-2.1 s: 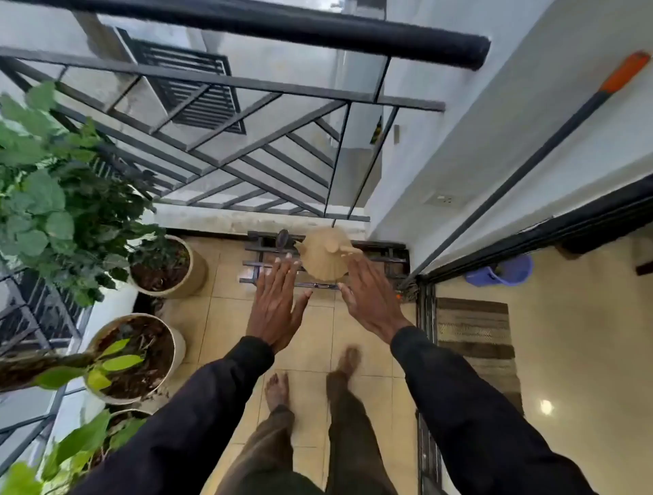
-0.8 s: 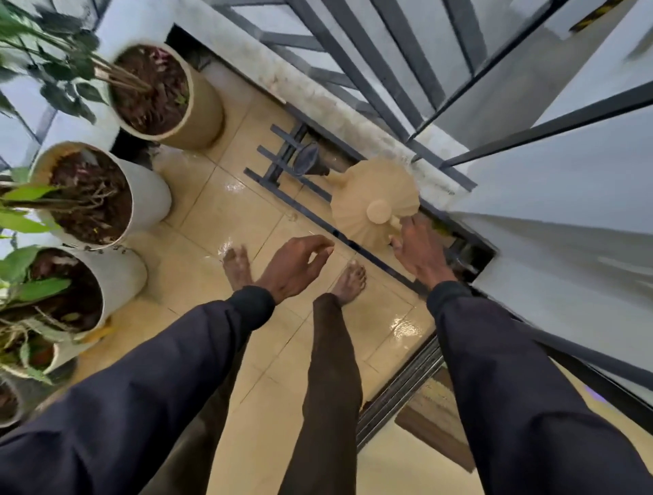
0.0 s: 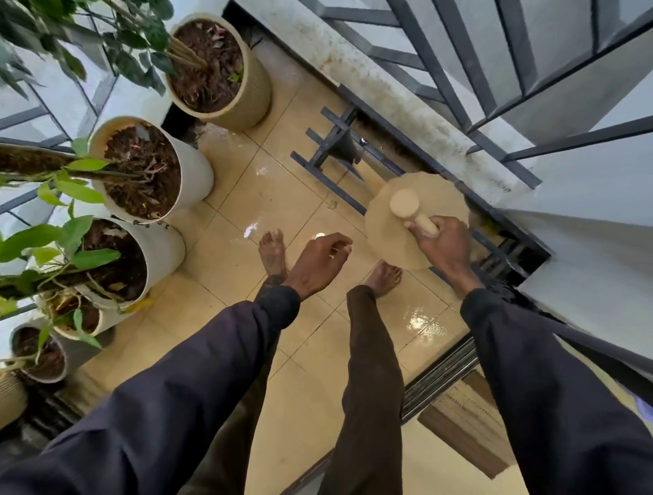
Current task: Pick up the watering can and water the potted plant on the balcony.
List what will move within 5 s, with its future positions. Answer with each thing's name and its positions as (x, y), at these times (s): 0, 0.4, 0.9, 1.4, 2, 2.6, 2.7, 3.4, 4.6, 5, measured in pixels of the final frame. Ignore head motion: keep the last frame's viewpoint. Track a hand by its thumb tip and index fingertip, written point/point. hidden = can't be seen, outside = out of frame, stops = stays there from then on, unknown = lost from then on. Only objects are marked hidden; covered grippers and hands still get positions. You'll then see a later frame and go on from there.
beige watering can with black nozzle: (413, 219) (381, 234) (277, 249) (219, 236) (231, 168) (233, 125) (236, 120) (247, 100) (258, 93) (263, 99)
left hand: (348, 246)/(349, 241) (319, 252)/(316, 241) (178, 236)/(204, 236) (128, 223)/(180, 228) (143, 170)/(176, 171) (146, 147)/(174, 149) (144, 144)/(175, 145) (158, 125)/(189, 132) (164, 117)/(216, 129) (169, 121)/(214, 132)
right hand: (407, 223)/(423, 241) (355, 248)/(376, 275) (162, 271)/(181, 295) (52, 224)/(85, 257) (91, 117)/(97, 140) (81, 53)/(114, 74) (80, 48)/(127, 64) (77, 3)/(143, 30) outside/(163, 20) (133, 15)/(193, 37)

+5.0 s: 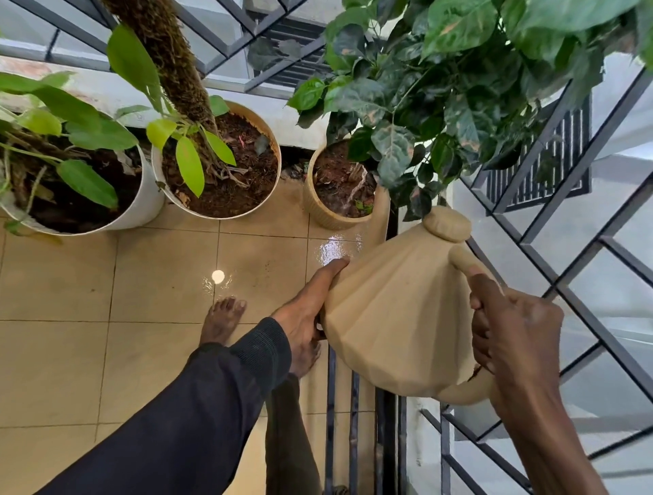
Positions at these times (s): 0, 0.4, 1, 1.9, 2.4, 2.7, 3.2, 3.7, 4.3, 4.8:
beige watering can with black nozzle: (408, 309) (393, 306) (388, 305) (388, 296) (380, 288) (368, 293) (299, 298) (242, 292) (209, 270) (204, 263)
left hand: (350, 256)/(357, 285) (339, 258)/(351, 281) (342, 257)/(346, 272) (343, 247)/(344, 257) (335, 239)/(336, 247) (325, 246)/(327, 254) (252, 254)/(263, 263) (187, 264)/(221, 279) (161, 251)/(203, 276) (155, 248)/(202, 280)
right hand: (473, 271)/(482, 321) (452, 273)/(459, 332) (443, 299)/(451, 328) (446, 295)/(452, 347) (445, 284)/(446, 336) (431, 290)/(429, 340) (342, 283)/(355, 331) (239, 238)/(273, 294) (158, 177)/(221, 235) (149, 166)/(201, 223)

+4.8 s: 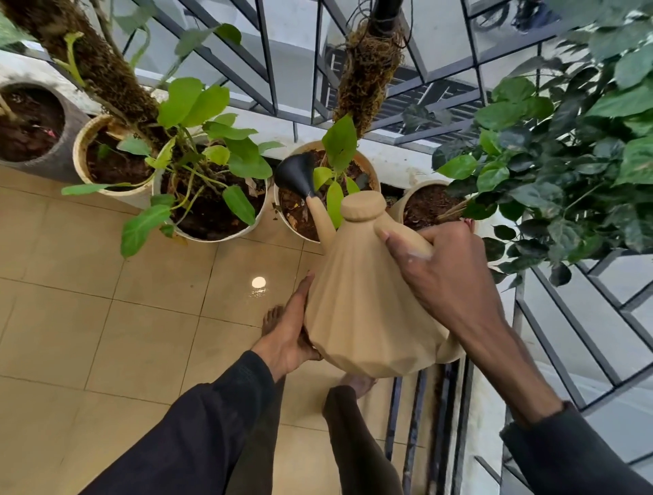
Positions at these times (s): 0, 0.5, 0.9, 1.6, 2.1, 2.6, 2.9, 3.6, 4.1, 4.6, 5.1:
beige watering can with black nozzle: (371, 295) (366, 299) (361, 297) (361, 294) (361, 296) (352, 297) (345, 299) (339, 291) (333, 295) (331, 313) (276, 331)
left hand: (315, 273)/(334, 301) (310, 277)/(328, 305) (306, 275)/(322, 298) (308, 270)/(321, 289) (306, 267)/(318, 284) (299, 266)/(310, 283) (293, 264)/(304, 280) (292, 256)/(301, 272) (286, 257)/(304, 273) (280, 269)/(296, 279) (226, 293)/(249, 297)
right hand: (383, 227)/(410, 273) (381, 236)/(405, 280) (385, 245)/(415, 292) (392, 255)/(417, 298) (394, 255)/(401, 289) (385, 262)/(387, 288) (378, 266)/(383, 296) (373, 261)/(378, 296) (381, 282)/(379, 312) (381, 313)/(379, 332) (310, 325)/(320, 349)

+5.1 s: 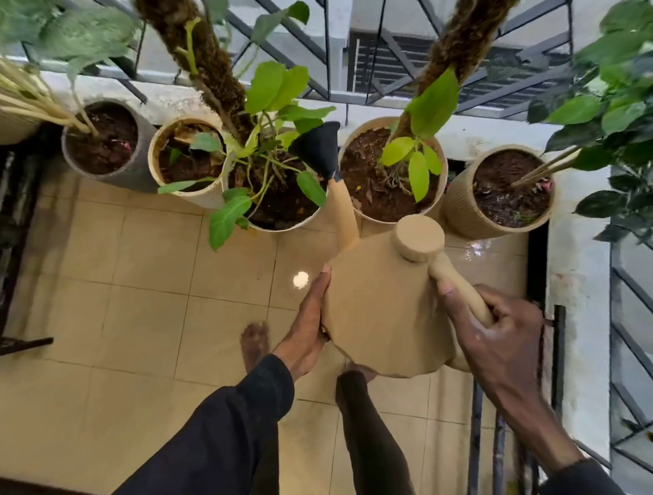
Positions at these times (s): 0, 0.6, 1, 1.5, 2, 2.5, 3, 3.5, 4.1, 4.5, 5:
beige watering can with black nozzle: (391, 302) (299, 304) (280, 294) (281, 290) (286, 287) (284, 288) (279, 287) (282, 286) (282, 286) (281, 285) (264, 283)
left hand: (328, 270)/(344, 274) (242, 284)/(274, 294) (229, 273)/(265, 291) (236, 274)/(268, 294) (240, 273)/(269, 293) (237, 277)/(267, 297) (234, 276)/(266, 295) (237, 276)/(267, 297) (235, 273)/(263, 291) (232, 272)/(257, 284) (216, 267)/(243, 276)
right hand: (446, 287)/(450, 315) (303, 265)/(327, 301) (270, 238)/(306, 281) (266, 226)/(298, 273) (268, 222)/(307, 268) (265, 222)/(308, 264) (257, 221)/(301, 263) (259, 219)/(308, 258) (270, 228)/(299, 266) (282, 241)/(310, 284) (275, 247)/(298, 285)

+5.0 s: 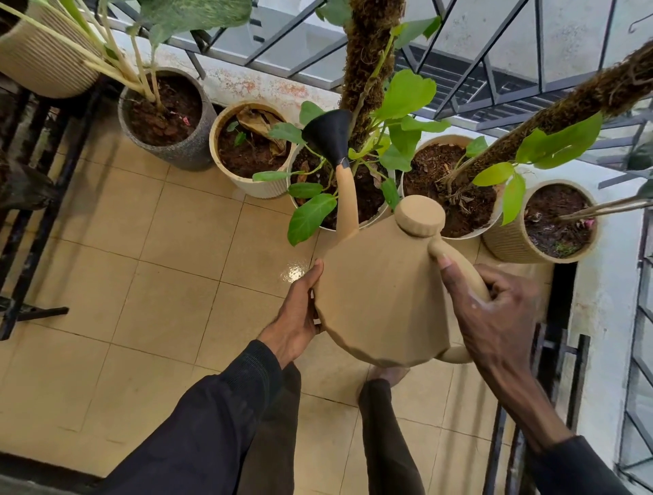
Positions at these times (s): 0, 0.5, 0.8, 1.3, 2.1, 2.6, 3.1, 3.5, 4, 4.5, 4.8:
beige watering can with black nozzle: (389, 289) (373, 293) (373, 294) (348, 271) (220, 212) (184, 199) (196, 204) (206, 201) (215, 196) stops
left hand: (321, 264)/(337, 275) (316, 252)/(323, 268) (309, 251)/(320, 256) (281, 234)/(298, 238) (178, 190)/(206, 217) (156, 187)/(185, 222) (165, 202)/(192, 227) (176, 199)/(200, 223) (182, 195)/(207, 219) (180, 192)/(205, 217) (176, 190)/(200, 212)
right hand: (441, 260)/(455, 299) (441, 285)/(435, 309) (444, 292)/(445, 331) (414, 267)/(415, 303) (227, 151)/(251, 196) (181, 125)/(180, 163) (175, 116)/(198, 164) (199, 119)/(212, 160) (211, 119)/(232, 157) (220, 126)/(224, 159) (224, 137)/(233, 161)

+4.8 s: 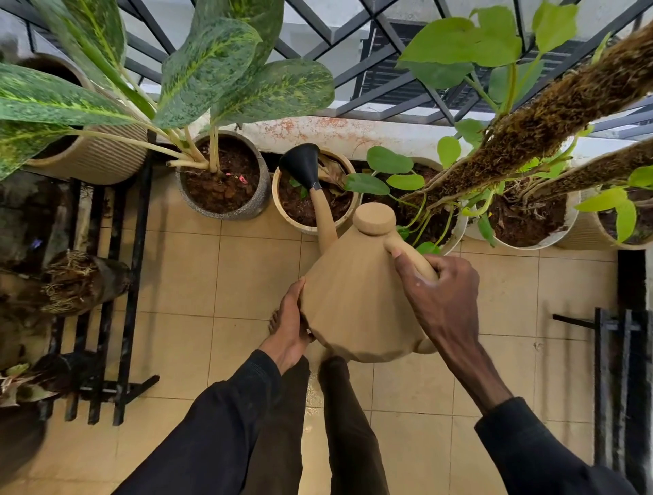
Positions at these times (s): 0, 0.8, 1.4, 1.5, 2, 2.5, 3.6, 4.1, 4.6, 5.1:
beige watering can with black nozzle: (363, 291) (361, 295) (361, 293) (362, 292) (359, 289) (349, 297) (233, 285) (216, 273) (224, 268) (224, 269)
left hand: (301, 280)/(316, 289) (296, 281)/(315, 282) (294, 280)/(312, 277) (297, 281)/(311, 276) (297, 270)/(305, 258) (291, 280)/(299, 267) (182, 276)/(221, 284) (166, 268)/(211, 284) (177, 269)/(216, 285) (178, 271)/(216, 285)
right hand: (395, 252)/(404, 271) (407, 273)/(408, 277) (418, 279)/(414, 283) (420, 278)/(415, 286) (411, 283)/(409, 300) (394, 291)/(397, 308) (214, 234)/(238, 263) (192, 215)/(218, 242) (197, 205)/(229, 227) (198, 207)/(228, 229)

